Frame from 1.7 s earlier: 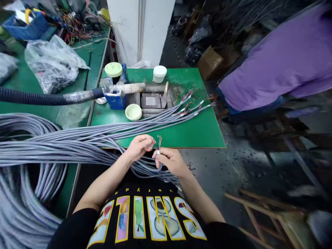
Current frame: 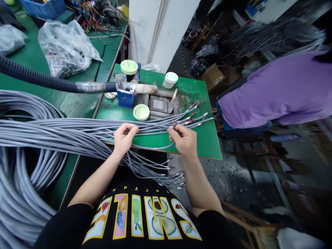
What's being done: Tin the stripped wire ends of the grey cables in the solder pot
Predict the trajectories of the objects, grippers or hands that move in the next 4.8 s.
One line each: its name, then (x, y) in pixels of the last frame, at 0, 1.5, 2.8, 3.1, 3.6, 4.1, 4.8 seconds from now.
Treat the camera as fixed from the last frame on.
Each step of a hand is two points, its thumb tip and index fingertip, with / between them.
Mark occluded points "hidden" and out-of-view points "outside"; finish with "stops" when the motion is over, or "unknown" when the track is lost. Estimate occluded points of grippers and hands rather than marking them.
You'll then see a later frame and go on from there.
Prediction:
grey cable with stripped wire ends: (167, 147) (167, 119) (168, 118) (171, 128) (178, 147) (175, 147) (173, 159)
left hand: (138, 127)/(137, 130) (136, 127)/(137, 128) (136, 126)/(137, 128) (137, 127)/(138, 128) (175, 138)/(174, 137) (173, 140)/(171, 136) (178, 153)/(175, 155)
right hand: (168, 128)/(169, 135) (164, 102)/(165, 105) (164, 103)/(165, 107) (168, 111)/(176, 120) (176, 135)/(177, 143) (175, 144)/(171, 150) (177, 140)/(177, 144)

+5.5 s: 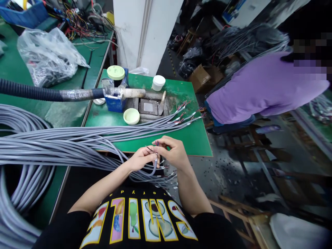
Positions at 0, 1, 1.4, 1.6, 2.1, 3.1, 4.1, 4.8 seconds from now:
grey cable with stripped wire ends: (156, 162) (146, 163) (144, 164) (145, 173) (150, 165) (139, 154) (139, 116) (142, 110)
left hand: (157, 156)/(157, 159) (145, 160)/(150, 162) (144, 159)/(148, 160) (144, 168)/(147, 169) (152, 162)/(151, 159) (136, 145)/(141, 145) (116, 135)/(117, 138) (119, 138)/(114, 146)
right hand: (155, 146)/(154, 146) (146, 145)/(152, 145) (144, 141)/(152, 146) (165, 126)/(170, 135) (147, 143)/(148, 149) (149, 152)/(139, 152) (129, 107)/(128, 107) (138, 101)/(136, 100)

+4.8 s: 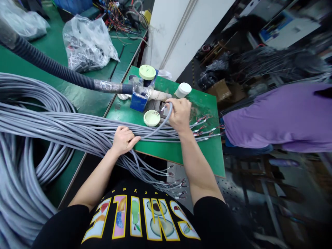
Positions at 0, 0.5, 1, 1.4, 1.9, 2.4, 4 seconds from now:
grey cable with stripped wire ends: (169, 114) (167, 112) (166, 112) (166, 112) (167, 148) (157, 162) (153, 167)
left hand: (139, 136)/(131, 143) (136, 132)/(129, 141) (136, 131)/(129, 141) (137, 130)/(129, 140) (163, 146)/(162, 163) (163, 155)/(162, 164) (159, 156)/(155, 163)
right hand: (166, 104)/(164, 103) (183, 103)/(180, 101) (180, 103)/(177, 102) (180, 104)/(177, 102) (170, 158)/(160, 156) (162, 177)/(151, 178) (158, 175)/(148, 176)

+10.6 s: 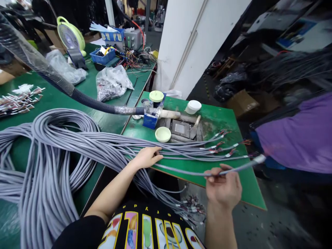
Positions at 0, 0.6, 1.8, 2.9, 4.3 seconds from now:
grey cable with stripped wire ends: (228, 171) (171, 175) (154, 167) (162, 164) (178, 163)
left hand: (163, 156)/(164, 150) (167, 166)/(169, 168) (144, 151)/(146, 150) (155, 158)/(153, 156) (168, 156)/(164, 159)
right hand: (229, 170)/(220, 166) (169, 174)/(163, 181) (154, 167)/(151, 172) (159, 164)/(154, 164) (171, 157)/(167, 159)

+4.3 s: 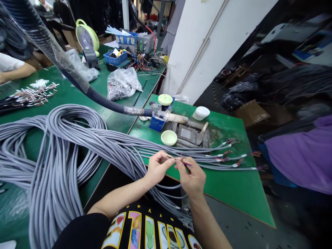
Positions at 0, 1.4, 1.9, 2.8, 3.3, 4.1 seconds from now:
grey cable with stripped wire ends: (186, 167) (201, 153) (199, 153) (193, 156) (185, 154) (198, 153)
left hand: (176, 159)/(171, 162) (168, 158)/(168, 159) stops
right hand: (178, 161)/(174, 162) (187, 130)/(189, 133) (194, 134)/(194, 136) (179, 133)/(180, 137) (170, 135)/(171, 137) (191, 134)/(192, 136)

